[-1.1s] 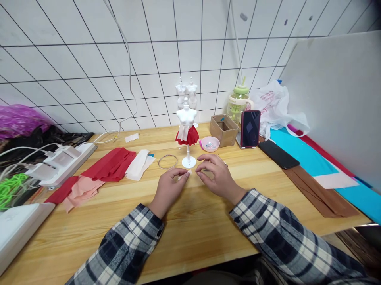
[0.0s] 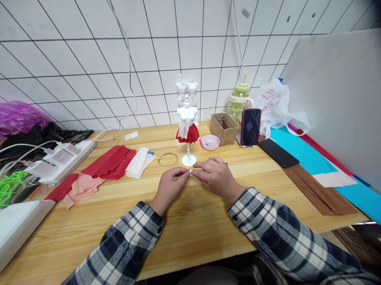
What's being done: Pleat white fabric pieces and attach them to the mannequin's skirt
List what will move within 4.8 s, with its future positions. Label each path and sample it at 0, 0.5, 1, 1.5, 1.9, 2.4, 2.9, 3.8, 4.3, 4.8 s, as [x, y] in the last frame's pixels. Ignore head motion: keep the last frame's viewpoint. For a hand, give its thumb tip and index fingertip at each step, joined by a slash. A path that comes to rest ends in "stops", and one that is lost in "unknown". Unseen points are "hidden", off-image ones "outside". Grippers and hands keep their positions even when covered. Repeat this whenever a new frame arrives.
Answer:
white mini mannequin with red skirt: [188, 130] [188, 130] [188, 130] [188, 130] [188, 130] [188, 130] [188, 130] [192, 129] [206, 132] [205, 131]
small pleated white fabric piece: [190, 173] [187, 175] [189, 177] [190, 181] [191, 180] [193, 175] [194, 176] [203, 143] [217, 135] [211, 136]
left hand: [191, 173]/[191, 175] [189, 171]/[191, 173] [192, 172]/[193, 175] [193, 176]/[195, 180] [191, 175]/[197, 178] [194, 175]/[194, 175] [193, 174]/[193, 175] [195, 158]/[197, 161] [203, 164]/[203, 171] [202, 164]/[203, 169]
right hand: [197, 174]/[192, 174] [198, 173]/[190, 173] [197, 171]/[191, 165] [196, 177]/[191, 167] [195, 177]/[195, 177] [198, 173]/[198, 172] [197, 173]/[197, 172] [211, 136]/[209, 137] [224, 128]/[224, 132] [216, 127]/[217, 131]

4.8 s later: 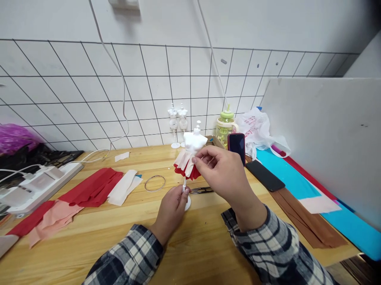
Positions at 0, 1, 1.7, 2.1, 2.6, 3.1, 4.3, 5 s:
white mini mannequin with red skirt: [190, 158] [188, 160] [170, 154] [175, 164] [171, 165] stops
small pleated white fabric piece: [190, 167] [178, 165] [182, 180] [167, 198] [168, 196] [171, 196] [163, 183] [169, 187]
left hand: [188, 190]/[189, 196] [187, 190]/[188, 197] [174, 182]/[177, 185] [181, 189]/[182, 187] [170, 213]/[174, 182] [172, 199]/[170, 193] [160, 190]/[160, 191] [163, 192]/[165, 193]
right hand: [195, 159]/[196, 162] [188, 164]/[188, 164] [195, 175]/[192, 177] [183, 193]/[179, 195] [180, 191]/[178, 199] [176, 195]/[177, 195] [174, 181]/[170, 165] [172, 185]/[172, 184]

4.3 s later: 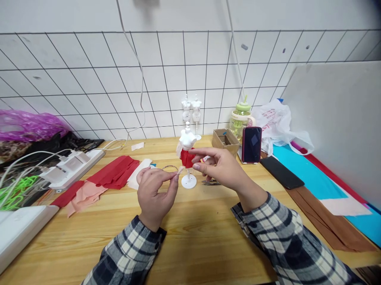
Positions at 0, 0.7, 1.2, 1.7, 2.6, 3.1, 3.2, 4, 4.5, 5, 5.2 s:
white mini mannequin with red skirt: [188, 153] [188, 153] [188, 153] [192, 154] [198, 157] [199, 156] [199, 156] [199, 156] [202, 157] [200, 157] [198, 158]
small pleated white fabric piece: [180, 170] [185, 174] [187, 175] [194, 165] [197, 164] [200, 159] [200, 159] [201, 161] [199, 161] [195, 159] [196, 162]
right hand: [191, 168]/[187, 153] [189, 172]/[188, 171] [192, 171]/[192, 172] [206, 157]/[201, 161] [205, 155]/[199, 157] [210, 152]/[204, 156] [211, 153]/[203, 156] [212, 155]/[206, 158] [208, 155]/[204, 158] [207, 154]/[201, 158] [206, 155]/[200, 159]

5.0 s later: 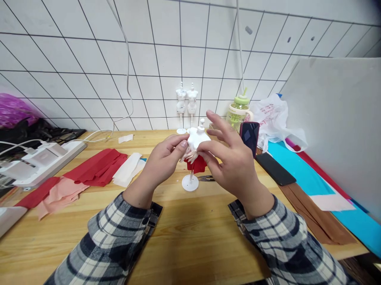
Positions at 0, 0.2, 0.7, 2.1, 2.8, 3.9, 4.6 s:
white mini mannequin with red skirt: [196, 154] [194, 154] [196, 155] [193, 156] [197, 156] [192, 147] [193, 148]
small pleated white fabric piece: [192, 156] [192, 160] [195, 165] [197, 161] [198, 164] [196, 155] [196, 156]
left hand: [189, 141]/[193, 139] [188, 143]/[191, 134] [194, 145]/[195, 133] [196, 143]/[197, 133] [200, 149]/[200, 136] [191, 139]/[188, 129] [192, 139]/[191, 127]
right hand: [205, 150]/[198, 155] [205, 152]/[197, 156] [205, 155]/[198, 156] [204, 151]/[201, 151] [203, 153]/[211, 152] [202, 148]/[199, 149] [203, 149]/[201, 150]

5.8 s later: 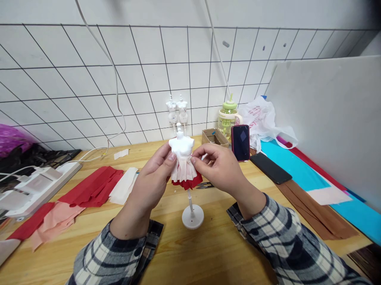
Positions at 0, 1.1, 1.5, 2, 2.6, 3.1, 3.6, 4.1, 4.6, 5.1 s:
white mini mannequin with red skirt: [185, 163] [185, 164] [185, 164] [188, 171] [172, 163] [168, 166] [173, 170] [168, 170] [168, 173] [173, 175]
small pleated white fabric piece: [189, 170] [189, 171] [189, 172] [192, 177] [181, 166] [178, 168] [181, 171] [178, 169] [178, 172] [182, 178]
left hand: [179, 153]/[182, 139] [178, 153]/[181, 140] [176, 153]/[179, 140] [179, 159]/[183, 146] [175, 153]/[167, 141] [169, 169]/[166, 141] [179, 179]/[166, 150] [171, 179]/[161, 148] [169, 185]/[162, 149] [177, 189]/[170, 154]
right hand: [195, 162]/[193, 162] [192, 161]/[194, 161] [191, 160]/[194, 161] [190, 167]/[198, 155] [188, 167]/[188, 166] [185, 171]/[185, 165] [185, 170]/[183, 170] [184, 176]/[186, 177] [182, 179]/[187, 168] [180, 176]/[186, 171]

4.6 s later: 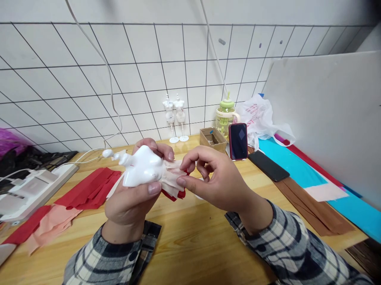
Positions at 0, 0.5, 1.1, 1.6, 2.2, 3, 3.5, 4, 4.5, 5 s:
white mini mannequin with red skirt: [162, 174] [167, 176] [164, 174] [161, 174] [164, 176] [164, 175] [163, 175] [168, 175] [166, 175] [152, 169]
small pleated white fabric piece: [174, 173] [178, 179] [178, 172] [173, 174] [173, 176] [172, 175] [172, 176] [175, 177] [173, 176] [167, 168]
left hand: [163, 186]/[156, 150] [171, 190]/[164, 154] [161, 187]/[161, 151] [160, 190]/[157, 152] [163, 197]/[160, 155] [165, 193]/[160, 156] [165, 193]/[159, 156] [175, 191]/[167, 156] [165, 191]/[163, 155] [147, 184]/[146, 143]
right hand: [178, 179]/[183, 169] [175, 176]/[182, 171] [182, 173]/[183, 164] [178, 177]/[180, 171] [179, 177]/[179, 175] [175, 181]/[178, 178] [176, 183]/[177, 177] [180, 178]/[179, 178] [177, 179]/[177, 178] [171, 188]/[175, 180]

